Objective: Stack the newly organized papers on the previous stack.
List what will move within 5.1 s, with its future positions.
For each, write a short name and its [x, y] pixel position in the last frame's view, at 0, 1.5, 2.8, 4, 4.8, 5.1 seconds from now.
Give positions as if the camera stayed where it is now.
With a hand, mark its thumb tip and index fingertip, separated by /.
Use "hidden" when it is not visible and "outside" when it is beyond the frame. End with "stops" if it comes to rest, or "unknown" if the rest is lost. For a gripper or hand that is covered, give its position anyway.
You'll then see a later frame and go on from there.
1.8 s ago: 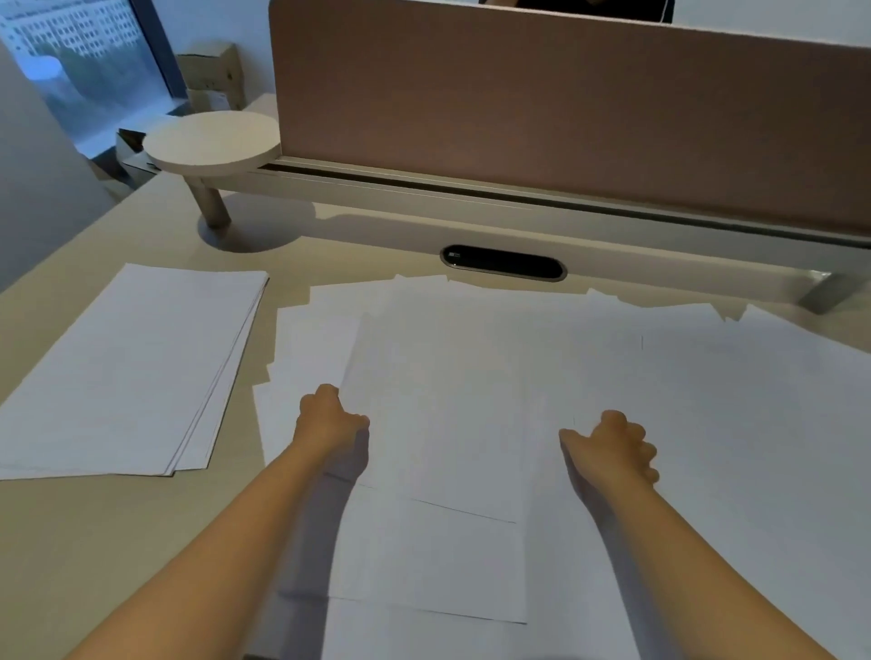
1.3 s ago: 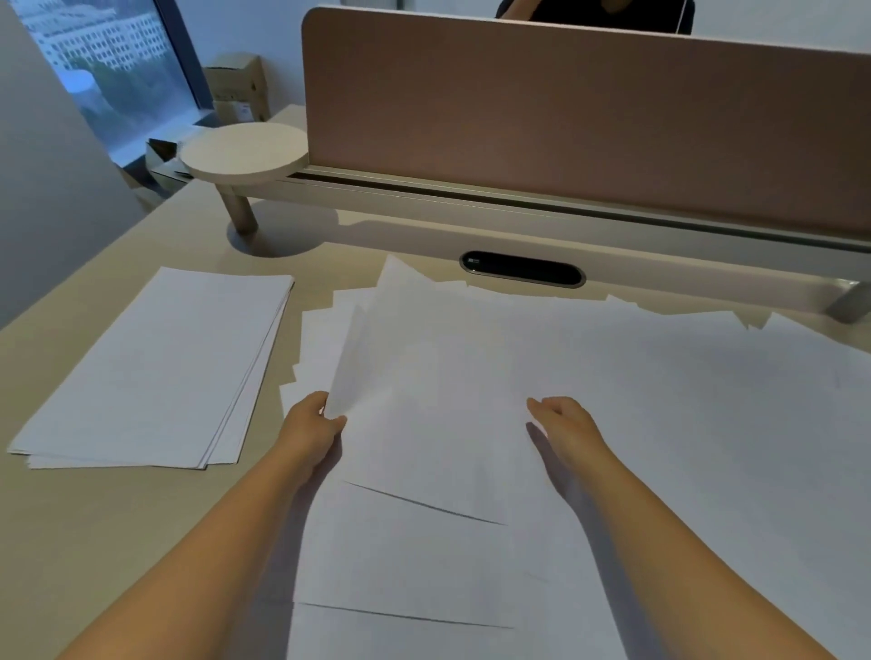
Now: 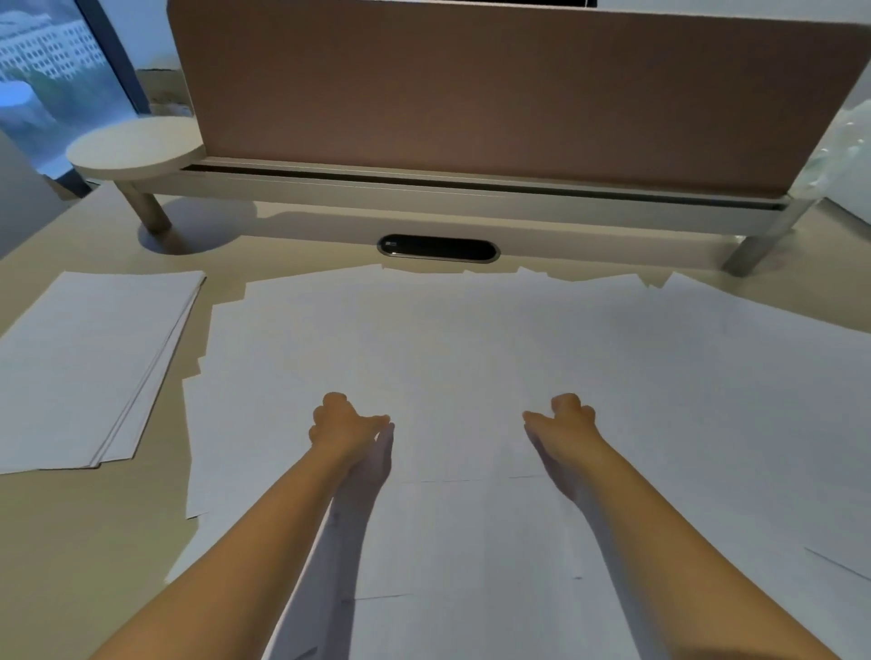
bundle of white paper sheets: [460, 381] [480, 393] [374, 376] [327, 301] [292, 176] [309, 236]
left hand: [384, 414]/[339, 400] [411, 445]/[408, 449] [331, 385]/[287, 363] [220, 361]/[229, 333] [174, 221]/[163, 190] [235, 310]/[218, 276]
right hand: [523, 410]/[550, 398] [565, 429]/[574, 413] [442, 367]/[462, 348] [400, 357]/[399, 334] [376, 209]/[397, 199] [382, 290]/[396, 267]

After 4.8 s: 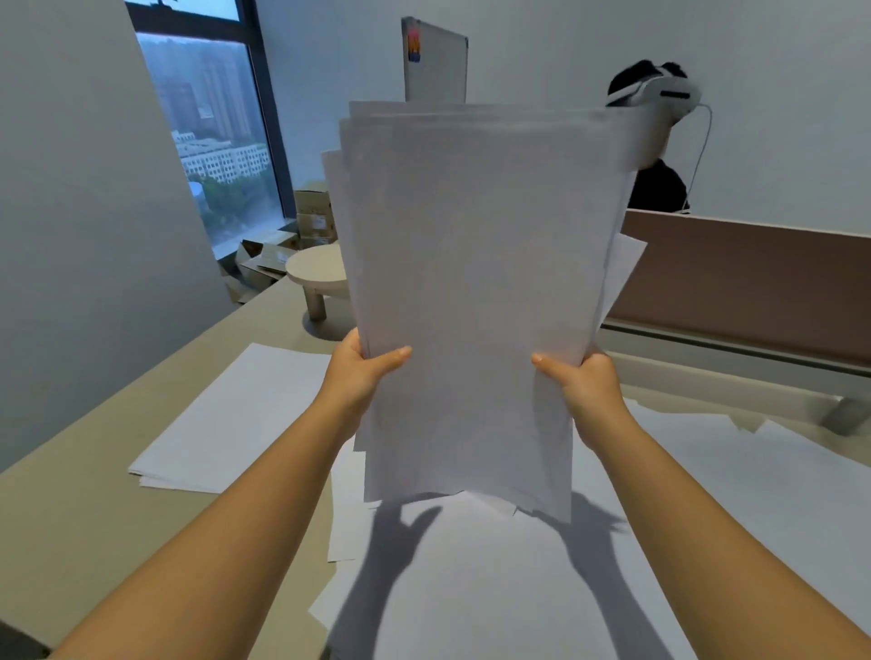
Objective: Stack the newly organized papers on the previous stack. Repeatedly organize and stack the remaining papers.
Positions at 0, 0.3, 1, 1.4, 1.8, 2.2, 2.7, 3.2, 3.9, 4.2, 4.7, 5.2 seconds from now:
bundle of white paper sheets: [476, 320] [471, 356] [476, 413] [485, 424] [498, 428] [473, 399] [319, 403] [270, 416] [253, 409] stops
bundle of white paper sheets: hidden hidden hidden hidden hidden hidden hidden hidden hidden [535, 528] [543, 524] [538, 505]
left hand: [406, 342]/[394, 318] [417, 401]/[399, 373] [428, 399]/[409, 367] [426, 411]/[420, 381] [442, 450]/[439, 418] [411, 442]/[410, 422] [241, 393]/[250, 386] [197, 411]/[202, 392] [401, 459]/[395, 448] [454, 491]/[435, 475] [464, 479]/[459, 473] [470, 460]/[463, 471]
right hand: [532, 349]/[541, 341] [521, 403]/[529, 386] [524, 405]/[531, 382] [537, 418]/[543, 397] [538, 444]/[545, 423] [531, 436]/[522, 417] [379, 407]/[373, 400] [325, 426]/[312, 420] [520, 476]/[517, 471] [624, 543]/[639, 523] [621, 529]/[650, 537] [619, 498]/[632, 529]

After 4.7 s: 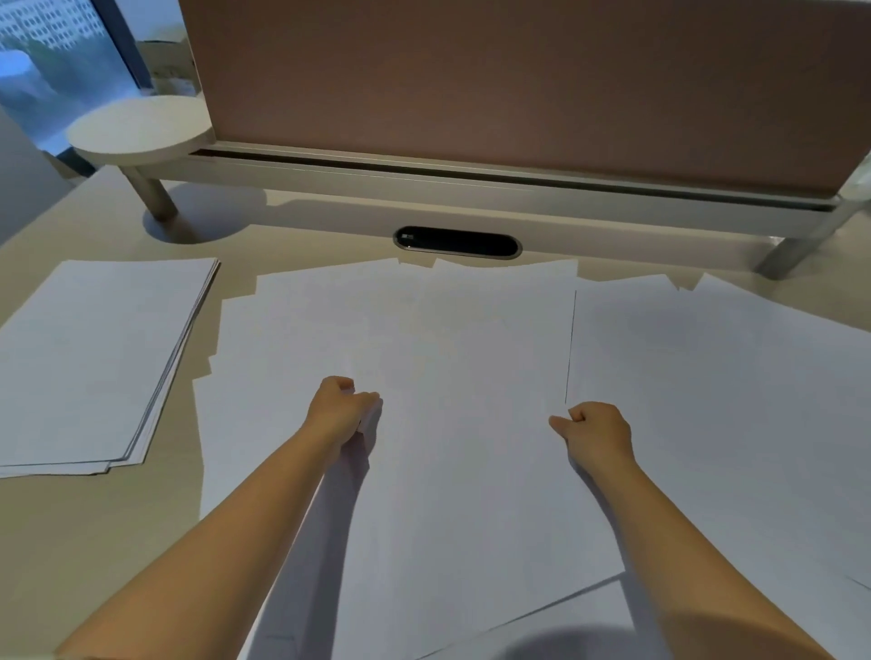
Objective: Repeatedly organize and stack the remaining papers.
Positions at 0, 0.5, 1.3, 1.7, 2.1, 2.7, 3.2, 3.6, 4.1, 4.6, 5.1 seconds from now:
bundle of white paper sheets: [470, 429] [463, 409] [431, 419] [422, 427] [408, 433] [409, 449] [414, 446] [418, 452] [434, 448] [465, 444] [463, 452]
left hand: [372, 397]/[367, 389] [378, 373]/[367, 390] [306, 384]/[279, 365] [342, 398]/[293, 382] [339, 420]/[287, 399] [332, 434]/[329, 444] [334, 435]/[337, 435] [330, 428]/[332, 430] [340, 375]/[342, 398] [396, 402]/[375, 384] [392, 437]/[395, 429]
right hand: [554, 421]/[585, 429] [552, 387]/[566, 423] [529, 395]/[553, 376] [511, 399]/[550, 373] [536, 417]/[575, 402] [494, 434]/[537, 416] [473, 479]/[516, 432] [517, 452]/[514, 457] [537, 395]/[567, 385] [533, 410]/[554, 387] [526, 431]/[553, 400]

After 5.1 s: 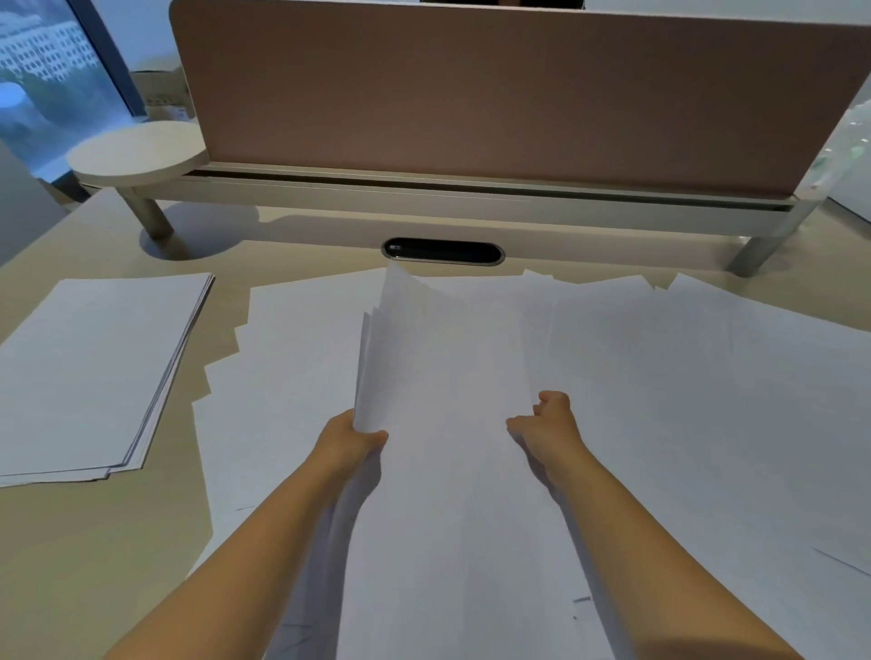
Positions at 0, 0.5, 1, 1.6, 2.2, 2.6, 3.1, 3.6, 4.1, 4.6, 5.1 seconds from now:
bundle of white paper sheets: [452, 449] [439, 435] [479, 458] [477, 442] [474, 419] [469, 432] [468, 448] [483, 446] [550, 394] [591, 423] [632, 413]
left hand: [383, 435]/[385, 427] [367, 400]/[355, 387] [412, 418]/[418, 420] [378, 390]/[392, 393] [370, 325]/[378, 331] [400, 416]/[391, 416] [386, 404]/[366, 399] [420, 424]/[412, 395] [475, 376]/[468, 381] [514, 377]/[496, 379] [551, 377]/[555, 376]
right hand: [511, 426]/[537, 396] [604, 448]/[624, 437] [577, 445]/[590, 431] [553, 419]/[551, 420] [565, 387]/[569, 391] [547, 393]/[548, 392] [600, 430]/[624, 418] [549, 413]/[583, 377] [624, 395]/[621, 373] [686, 414]/[715, 402] [713, 397]/[702, 381]

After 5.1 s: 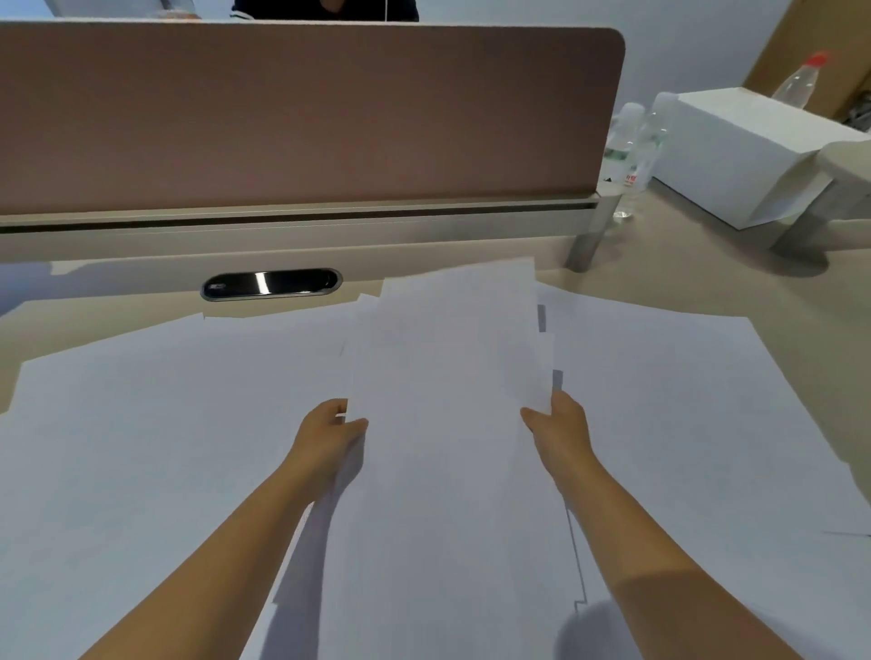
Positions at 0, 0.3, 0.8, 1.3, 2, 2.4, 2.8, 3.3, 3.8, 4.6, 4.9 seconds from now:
bundle of white paper sheets: [449, 442] [511, 469] [530, 477] [541, 477] [585, 457] [600, 474] [595, 464] [620, 488] [634, 453] [622, 485] [615, 473]
left hand: [360, 418]/[367, 415] [425, 412]/[410, 403] [458, 401]/[433, 383] [456, 438]/[450, 436] [518, 394]/[500, 388] [516, 431]/[510, 426] [492, 399]/[495, 413] [537, 419]/[505, 413] [549, 411]/[522, 413] [502, 454]/[484, 404] [479, 422]/[483, 431]
right hand: [525, 411]/[521, 393] [606, 428]/[619, 419] [609, 419]/[621, 402] [645, 434]/[672, 428] [658, 428]/[688, 420] [706, 442]/[709, 443] [731, 486]/[744, 497] [722, 484]/[707, 463] [721, 432]/[714, 413] [719, 477]/[708, 455] [712, 467]/[702, 444]

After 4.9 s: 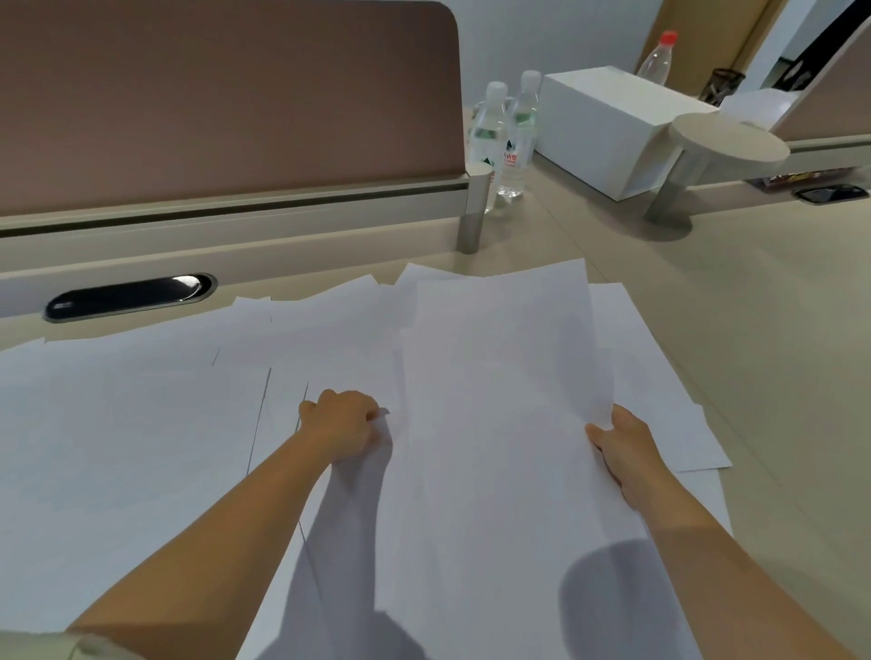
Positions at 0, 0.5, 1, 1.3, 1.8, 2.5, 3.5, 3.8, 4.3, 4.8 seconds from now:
bundle of white paper sheets: [506, 446] [485, 449] [499, 447] [473, 443] [459, 449] [430, 289] [419, 295] [406, 293] [406, 321] [425, 322]
left hand: [366, 416]/[373, 424] [362, 382]/[346, 362] [363, 396]/[352, 409] [358, 344]/[343, 353] [364, 383]/[351, 414] [323, 278]/[316, 259] [336, 347]/[337, 321] [314, 308]/[318, 279] [323, 311]/[322, 283] [365, 369]/[349, 338]
right hand: [587, 427]/[581, 407] [568, 426]/[563, 409] [575, 425]/[572, 408] [560, 426]/[555, 412] [538, 432]/[532, 418] [525, 288]/[528, 269] [470, 321]/[482, 298] [479, 286]/[492, 256] [486, 312]/[489, 282] [478, 366]/[486, 338]

